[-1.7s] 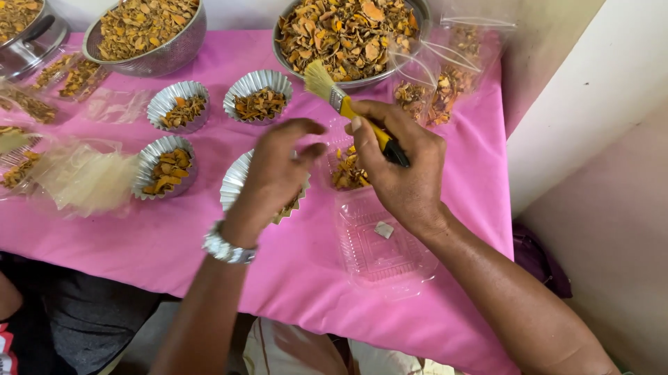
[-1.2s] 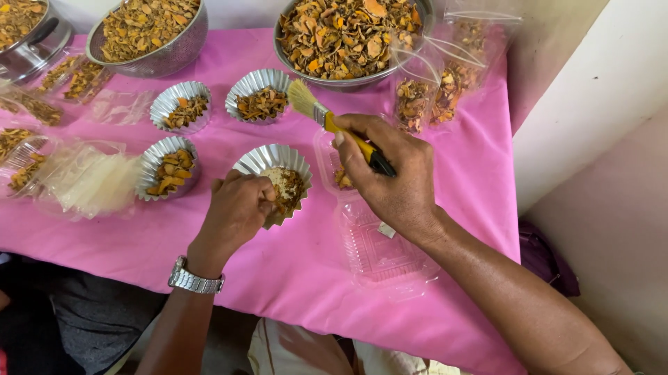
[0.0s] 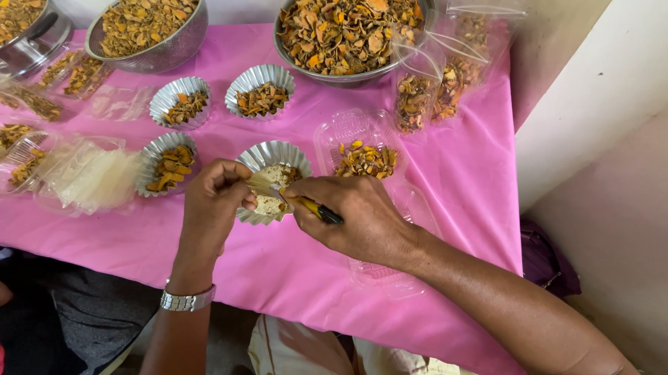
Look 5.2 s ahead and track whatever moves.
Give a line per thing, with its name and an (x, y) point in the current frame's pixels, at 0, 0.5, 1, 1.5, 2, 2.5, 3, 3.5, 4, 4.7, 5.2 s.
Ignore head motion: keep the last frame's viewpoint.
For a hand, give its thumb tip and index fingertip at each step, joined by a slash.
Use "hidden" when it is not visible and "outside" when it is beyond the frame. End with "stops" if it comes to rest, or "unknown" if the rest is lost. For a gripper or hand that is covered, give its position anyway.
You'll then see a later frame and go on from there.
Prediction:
yellow and black paintbrush: (292, 198) (300, 182) (311, 169) (339, 125) (328, 139) (293, 190) (301, 181) (298, 184) (349, 118) (340, 128) (310, 165)
small dried turmeric slice: (248, 183) (251, 176) (256, 171) hidden hidden hidden hidden hidden hidden hidden hidden
small dried turmeric slice: hidden hidden hidden hidden hidden hidden (257, 178) (258, 182) (339, 152) hidden hidden
left hand: (247, 188)/(249, 178) (246, 178)/(249, 174) (253, 170)/(252, 176) (286, 171)/(292, 170) (268, 188)/(273, 191) (255, 179)/(261, 175) (252, 179)/(255, 180) (258, 188)/(253, 180) (332, 158)/(335, 148) (273, 194)/(276, 196) (259, 174)/(263, 175)
right hand: (294, 205)/(286, 190) (298, 188)/(287, 172) (313, 175)/(303, 159) (339, 138)/(335, 121) (330, 147)/(325, 131) (295, 199)/(287, 186) (300, 189)/(290, 172) (296, 189)/(287, 174) (354, 128)/(347, 110) (340, 137)/(335, 123) (310, 170)/(302, 156)

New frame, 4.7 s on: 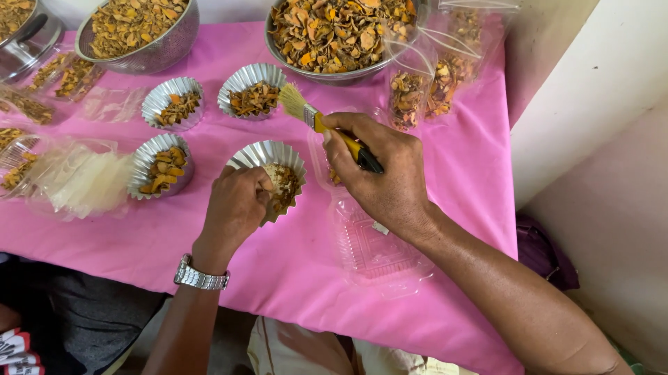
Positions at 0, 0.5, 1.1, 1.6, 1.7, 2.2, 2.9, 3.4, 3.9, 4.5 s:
yellow and black paintbrush: (329, 127) (299, 165) (291, 183) (326, 128) (335, 118) (330, 122) (294, 171) (294, 178) (297, 173) (337, 113)
small dried turmeric slice: hidden (257, 183) (244, 170) hidden hidden hidden hidden hidden hidden hidden
left hand: (267, 194)/(270, 197) (251, 175)/(255, 175) (238, 170)/(247, 175) (269, 164)/(271, 165) (302, 156)/(302, 154) (261, 181)/(264, 179) (259, 176)/(257, 168) (252, 179)/(251, 161) (257, 175)/(247, 158) (324, 152)/(338, 142)
right hand: (330, 136)/(324, 123) (300, 171)/(291, 157) (293, 190)/(285, 176) (328, 146)/(322, 127) (338, 129)/(331, 113) (333, 133)/(327, 118) (297, 176)/(288, 160) (297, 182)/(288, 172) (296, 178)/(287, 164) (346, 122)/(337, 106)

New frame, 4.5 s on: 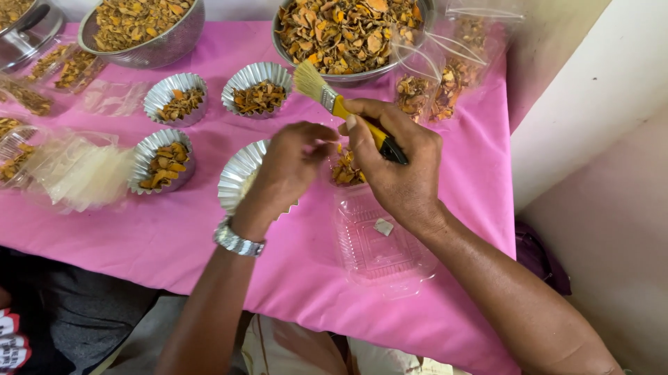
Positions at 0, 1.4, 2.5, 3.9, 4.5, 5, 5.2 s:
yellow and black paintbrush: (348, 112) (298, 173) (320, 142) (329, 134) (297, 190) (295, 182) (316, 154)
left hand: (330, 152)/(343, 142) (264, 174)/(268, 165) (273, 163)/(276, 156) (240, 202)/(243, 194) (241, 175)/(243, 174) (245, 177)/(246, 173) (249, 179)/(247, 181)
right hand: (356, 122)/(348, 106) (299, 179)/(291, 165) (323, 157)/(312, 141) (328, 142)/(325, 129) (298, 193)/(290, 184) (295, 191)/(286, 177) (316, 165)/(310, 148)

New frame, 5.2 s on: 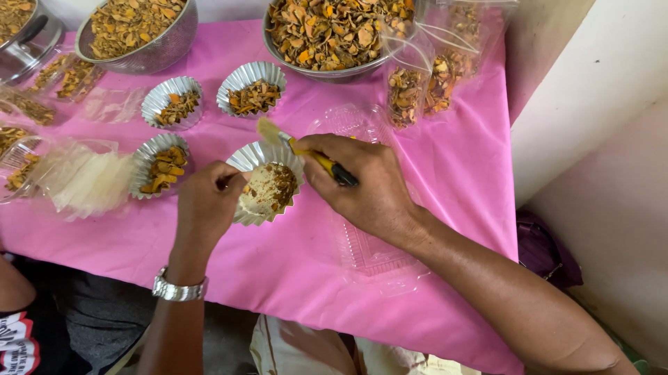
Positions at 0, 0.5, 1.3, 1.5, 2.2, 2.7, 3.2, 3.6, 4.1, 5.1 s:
yellow and black paintbrush: (307, 153) (305, 153) (290, 176) (300, 167) (322, 122) (316, 132) (291, 167) (287, 182) (290, 174) (311, 141)
small dried turmeric slice: hidden hidden hidden hidden hidden hidden (256, 173) (240, 165) (252, 171) (264, 165)
left hand: (246, 181)/(244, 182) (260, 173)/(260, 170) (248, 169)/(248, 158) (250, 170)/(248, 159) (258, 165)/(265, 162) (236, 191)/(241, 186) (251, 176)/(257, 174) (241, 168)/(245, 170) (253, 176)/(248, 166) (262, 171)/(260, 159)
right hand: (306, 164)/(300, 148) (304, 161)/(300, 144) (289, 182)/(282, 169) (300, 171)/(292, 158) (321, 131)/(316, 115) (318, 138)/(311, 126) (292, 170)/(281, 156) (291, 191)/(285, 181) (291, 180)/(283, 169) (312, 153)/(305, 136)

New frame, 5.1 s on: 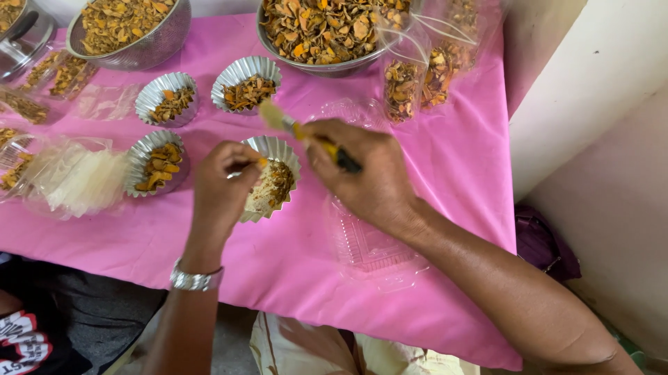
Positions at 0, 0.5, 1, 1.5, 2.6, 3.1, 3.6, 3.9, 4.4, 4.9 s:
yellow and black paintbrush: (309, 136) (328, 108) (321, 116) (316, 121) (313, 124) (310, 130) (287, 179) (301, 165) (341, 96) (331, 101)
left hand: (260, 168)/(258, 155) (275, 164)/(273, 166) (275, 197)/(270, 202) (274, 187)/(280, 186) (278, 195)/(272, 198) (262, 194)/(258, 194) (241, 174)/(244, 166) (242, 172)/(242, 163) (334, 147)/(340, 146) (268, 167)/(272, 161)
right hand: (310, 149)/(302, 131) (330, 118)/(321, 105) (329, 126)/(319, 112) (327, 129)/(315, 116) (322, 131)/(311, 116) (313, 140)/(304, 129) (291, 182)/(280, 172) (301, 173)/(289, 157) (349, 105)/(342, 88) (338, 111)/(330, 95)

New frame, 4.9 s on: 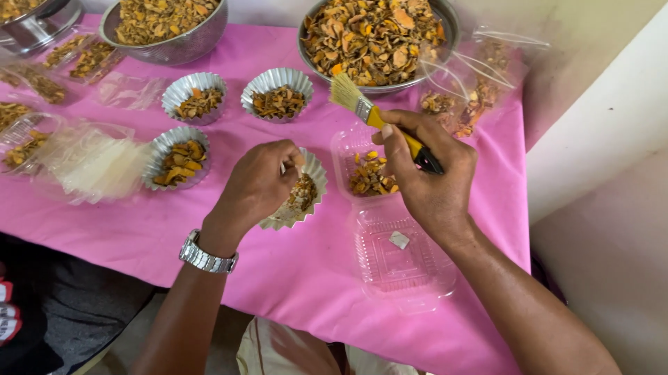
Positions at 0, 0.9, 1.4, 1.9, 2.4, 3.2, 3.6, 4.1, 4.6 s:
yellow and black paintbrush: (383, 122) (366, 132) (366, 133) (365, 136) (366, 137) (365, 141) (336, 182) (391, 119) (401, 112)
left hand: (295, 176)/(299, 171) (279, 193)/(278, 195) (278, 185)/(283, 186) (279, 194)/(280, 192) (273, 194)/(271, 193) (278, 188)/(274, 189) (278, 177)/(280, 169) (351, 162)/(349, 158) (375, 184)/(378, 169)
right hand: (389, 131)/(384, 116) (373, 138)/(365, 127) (373, 143)/(367, 130) (368, 145)/(361, 133) (366, 148)/(362, 135) (367, 147)/(360, 134) (337, 187)/(331, 177) (396, 134)/(389, 115) (409, 124)/(401, 107)

